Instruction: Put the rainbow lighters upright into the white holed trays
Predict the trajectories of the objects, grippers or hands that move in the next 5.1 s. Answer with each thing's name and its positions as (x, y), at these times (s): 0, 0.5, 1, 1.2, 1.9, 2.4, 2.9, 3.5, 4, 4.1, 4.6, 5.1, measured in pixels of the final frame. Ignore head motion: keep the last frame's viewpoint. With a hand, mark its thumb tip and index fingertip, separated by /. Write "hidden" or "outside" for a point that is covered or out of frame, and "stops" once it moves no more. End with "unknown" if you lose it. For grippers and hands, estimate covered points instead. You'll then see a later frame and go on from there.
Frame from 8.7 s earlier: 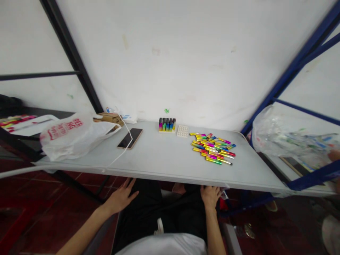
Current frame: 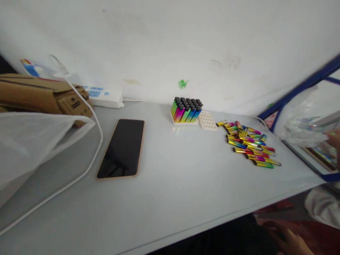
white holed tray: (185, 121) (185, 121) (185, 121) (185, 121) (194, 157) (221, 145) (224, 124) (217, 125) (220, 124) stops
white holed tray: (207, 121) (207, 121) (207, 121) (206, 118) (188, 114) (207, 109) stops
bunch of rainbow lighters: (186, 110) (186, 110) (186, 110) (186, 110) (191, 144) (220, 131) (231, 127) (227, 129) (224, 130) (223, 129) (227, 129) (223, 129)

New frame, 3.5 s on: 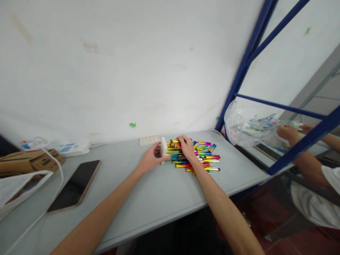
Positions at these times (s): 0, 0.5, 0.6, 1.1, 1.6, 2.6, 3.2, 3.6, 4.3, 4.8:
white holed tray: (163, 149) (163, 149) (162, 148) (164, 148) (164, 148) (164, 148) (155, 148) (134, 137) (132, 144) (121, 144)
left hand: (171, 156)/(165, 143) (170, 156)/(164, 143) (170, 156)/(164, 143) (170, 158)/(166, 144) (170, 156)/(165, 144) (170, 157)/(166, 143) (164, 153)/(157, 143) (142, 139)/(129, 127) (132, 143)/(130, 139) (138, 144)/(128, 140)
right hand: (179, 137)/(175, 140) (183, 138)/(181, 143) (182, 138)/(180, 143) (166, 143)/(163, 147) (176, 141)/(175, 147) (172, 144)/(172, 147) (168, 149)/(167, 149) stops

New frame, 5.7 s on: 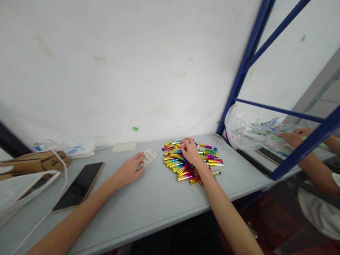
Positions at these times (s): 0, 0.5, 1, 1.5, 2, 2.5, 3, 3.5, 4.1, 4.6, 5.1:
white holed tray: (147, 157) (134, 142) (135, 151) (150, 154) (153, 153) (146, 155) (136, 160) (144, 158) (139, 162) (132, 165) (139, 163)
blue and gold lighter: hidden (174, 140) (173, 132) (175, 124) (175, 116) (170, 114) (136, 142) (151, 148) (142, 147) (127, 157) (139, 152)
left hand: (143, 166)/(145, 164) (142, 164)/(143, 167) (142, 179)/(137, 167) (146, 182)/(143, 171) (144, 184)/(142, 172) (147, 183)/(145, 170) (149, 182)/(147, 167) (148, 181)/(146, 167) (146, 182)/(143, 168) (147, 181)/(144, 166) (146, 180)/(144, 164)
right hand: (181, 146)/(179, 144) (178, 143)/(175, 142) (178, 138)/(176, 137) (177, 124)/(176, 127) (176, 115)/(175, 119) (172, 113)/(173, 120) (151, 148)/(156, 158) (158, 148)/(163, 161) (152, 150)/(152, 153) (143, 164)/(141, 162) (151, 159)/(149, 157)

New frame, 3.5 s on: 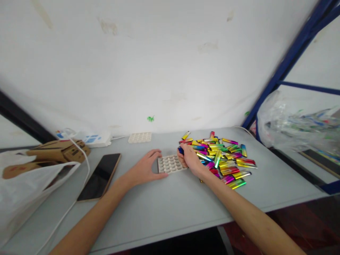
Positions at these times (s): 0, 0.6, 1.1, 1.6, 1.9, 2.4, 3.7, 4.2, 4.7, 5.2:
white holed tray: (172, 164) (172, 164) (169, 164) (171, 163) (172, 161) (173, 158) (177, 161) (175, 162) (173, 162) (178, 160)
blue and gold lighter: (181, 152) (171, 148) (153, 159) (165, 152) stops
blue and gold lighter: hidden hidden hidden hidden hidden (195, 137) (183, 148) (172, 152) (168, 155) (167, 153)
left hand: (165, 175)/(163, 160) (163, 176)/(159, 161) (164, 175)/(160, 158) (163, 174)/(160, 157) (163, 173)/(160, 155) (166, 168)/(162, 154) (171, 170)/(167, 155) stops
right hand: (177, 142)/(182, 156) (171, 144)/(169, 147) (160, 157)/(157, 154) (167, 152)/(166, 150) (192, 146)/(191, 144) (190, 135)/(188, 133) (180, 137)/(175, 153) (167, 152)/(172, 156) (165, 155)/(170, 153) (199, 143)/(198, 141)

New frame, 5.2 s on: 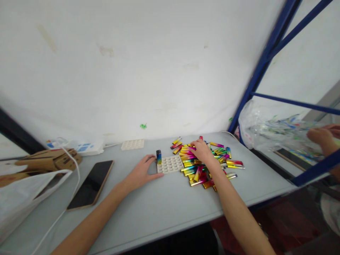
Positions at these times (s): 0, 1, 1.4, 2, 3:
pink and gold lighter: (189, 147) (182, 147) (181, 147) (174, 150) (159, 161)
right hand: (189, 147)/(189, 146) (179, 138)/(182, 146) (172, 143)/(178, 153) (168, 149)/(170, 155) (162, 162)/(166, 164)

